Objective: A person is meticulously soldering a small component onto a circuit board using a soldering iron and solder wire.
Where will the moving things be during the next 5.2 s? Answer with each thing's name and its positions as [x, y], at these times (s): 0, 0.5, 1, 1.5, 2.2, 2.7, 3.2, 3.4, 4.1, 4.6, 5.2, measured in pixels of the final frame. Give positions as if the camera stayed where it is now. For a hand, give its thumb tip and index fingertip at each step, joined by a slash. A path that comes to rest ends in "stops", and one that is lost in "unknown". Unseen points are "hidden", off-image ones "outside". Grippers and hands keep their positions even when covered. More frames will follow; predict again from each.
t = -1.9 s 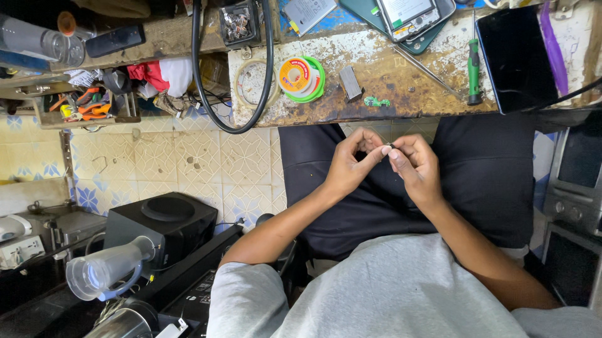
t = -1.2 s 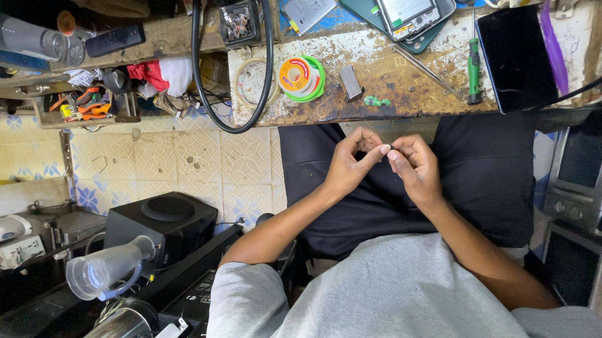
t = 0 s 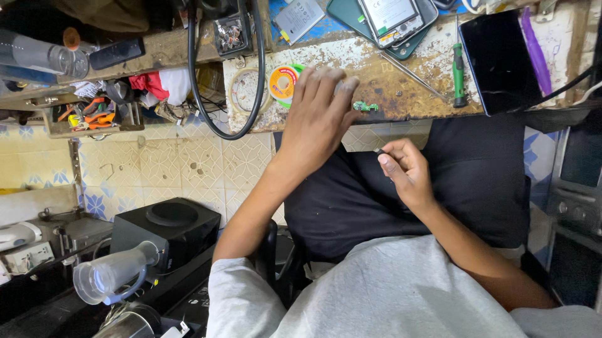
small black and silver connector: [379, 151] [382, 149] [399, 105] stops
orange-labelled white spool: [283, 83] [283, 83] [266, 81] [248, 79] [243, 87] stops
jar of yellow flux paste: hidden hidden hidden [292, 92] [292, 92] [298, 90] [369, 166] [362, 164] [357, 164] [375, 152] [366, 153]
round green lid with label: [293, 86] [293, 86] [293, 86] [293, 86] [293, 86] [295, 83] [365, 161] [337, 147] [298, 98] stops
thin wooden stick: hidden hidden hidden hidden hidden hidden hidden hidden [354, 163] [370, 151] hidden
left hand: [355, 116]/[353, 82] [341, 77]/[342, 58] [337, 68]/[320, 39] [272, 86]/[246, 52] [249, 109]/[245, 67] [321, 92]/[308, 60] [392, 178]/[388, 144] [340, 145]/[362, 125] [282, 85]/[291, 71] [359, 167]/[359, 129] [360, 170]/[360, 127]
right hand: [382, 154]/[382, 150] [385, 155]/[387, 152] [409, 107]/[404, 102] [405, 107]/[403, 97] [406, 108]/[402, 98] [410, 131]/[409, 120] [386, 157]/[362, 134] [385, 168]/[358, 137] [340, 194]/[358, 137] [351, 179]/[386, 128] [360, 161]/[362, 157]

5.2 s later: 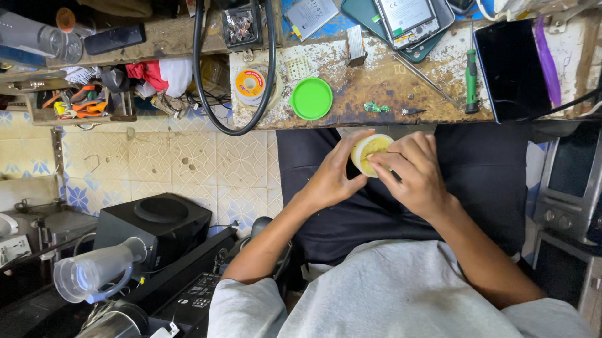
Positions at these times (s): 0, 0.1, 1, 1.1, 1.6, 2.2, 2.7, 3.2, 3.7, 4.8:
left hand: [369, 172]/[372, 128] [368, 173]/[373, 130] [370, 178]/[380, 137] [370, 178]/[380, 136] [369, 175]/[373, 131] [367, 169]/[368, 126] [365, 168]/[366, 125] [364, 166]/[363, 122] stops
right hand: [370, 162]/[373, 159] [367, 164]/[370, 159] [369, 160]/[370, 161] [371, 160]/[371, 162] [392, 150]/[393, 148] stops

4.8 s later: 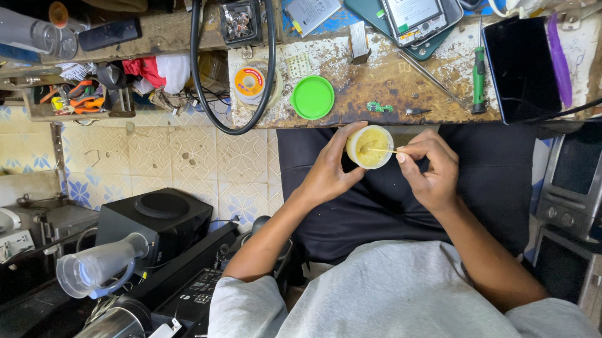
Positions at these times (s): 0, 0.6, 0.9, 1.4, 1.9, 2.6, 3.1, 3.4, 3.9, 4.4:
small black and silver connector: [415, 111] [415, 111] [415, 111] [415, 111] [415, 111] [415, 111] [398, 118] [388, 123] [370, 130] [381, 132]
jar of yellow flux paste: [372, 146] [372, 147] [371, 145] [350, 133] [300, 85] stops
thin wooden stick: [386, 150] [386, 147] [387, 150] [439, 136] [431, 139] [484, 130] [492, 133] [494, 133] [469, 133] [422, 135]
left hand: [367, 165]/[366, 121] [367, 166]/[366, 123] [367, 165]/[366, 120] [363, 156]/[333, 111] [324, 102]/[280, 77] [389, 131]/[396, 114] [411, 121]/[422, 115] [422, 118]/[418, 119] [366, 126]/[367, 123] [371, 131]/[373, 126]
right hand: [399, 150]/[399, 148] [396, 148]/[397, 147] [401, 149]/[401, 148] [460, 133]/[459, 130] [455, 135]/[453, 132] [510, 136]/[510, 136] [521, 138]/[516, 137] [522, 138]/[520, 136] [492, 134]/[493, 134] [447, 131]/[444, 129]

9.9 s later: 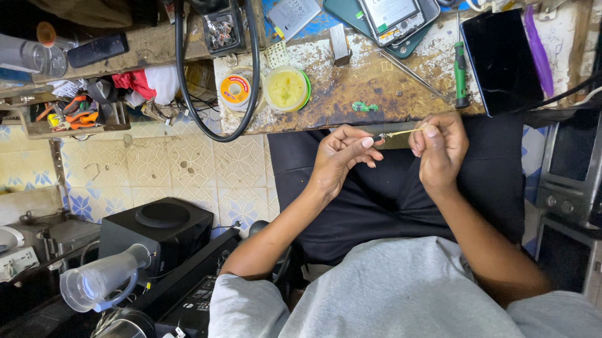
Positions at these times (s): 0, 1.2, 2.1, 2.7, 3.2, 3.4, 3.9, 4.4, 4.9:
small black and silver connector: [379, 137] [379, 137] [378, 136] [377, 135] [377, 135] [378, 135] [377, 135] [316, 136] [268, 126]
thin wooden stick: [404, 131] [404, 132] [403, 132] [403, 132] [404, 130] [402, 131] [406, 128] [342, 109] hidden
left hand: [369, 142]/[370, 137] [369, 142]/[370, 136] [368, 141]/[369, 136] [366, 141]/[368, 136] [367, 141]/[369, 137] [367, 141]/[369, 137] [366, 141]/[368, 136] [309, 141]/[307, 134] [262, 130]/[259, 125]
right hand: [428, 125]/[425, 126] [425, 125]/[424, 127] [425, 125]/[423, 128] [425, 127]/[424, 128] [427, 125]/[427, 126] [424, 126]/[425, 127] [430, 123]/[429, 125] [360, 106]/[364, 103] [280, 97]/[287, 102]

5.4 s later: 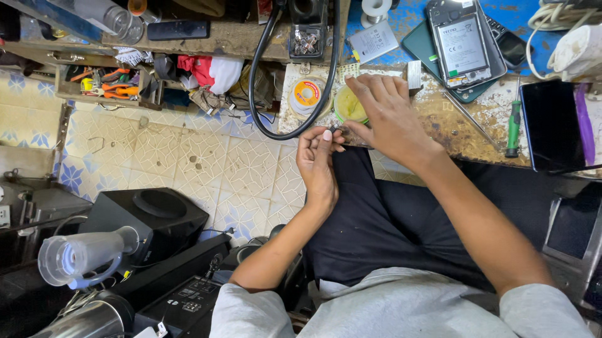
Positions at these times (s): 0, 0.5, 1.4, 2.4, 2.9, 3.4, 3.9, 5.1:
small black and silver connector: [333, 131] [334, 130] [335, 127] [333, 129] [334, 129] [335, 128] [335, 128] [323, 123]
jar of yellow flux paste: [352, 103] [374, 69] [374, 73] [374, 73] [374, 73] [374, 73] hidden hidden
round green lid with label: [354, 108] [354, 108] [354, 108] [352, 109] [384, 74] [375, 67] [368, 72] [363, 71]
right hand: [343, 125]/[347, 80] [363, 91]/[368, 45] [394, 81]/[372, 77] [352, 131]/[366, 127] [395, 43]/[392, 46] [373, 32]/[368, 34] [354, 61]/[359, 52] [348, 67]/[363, 57]

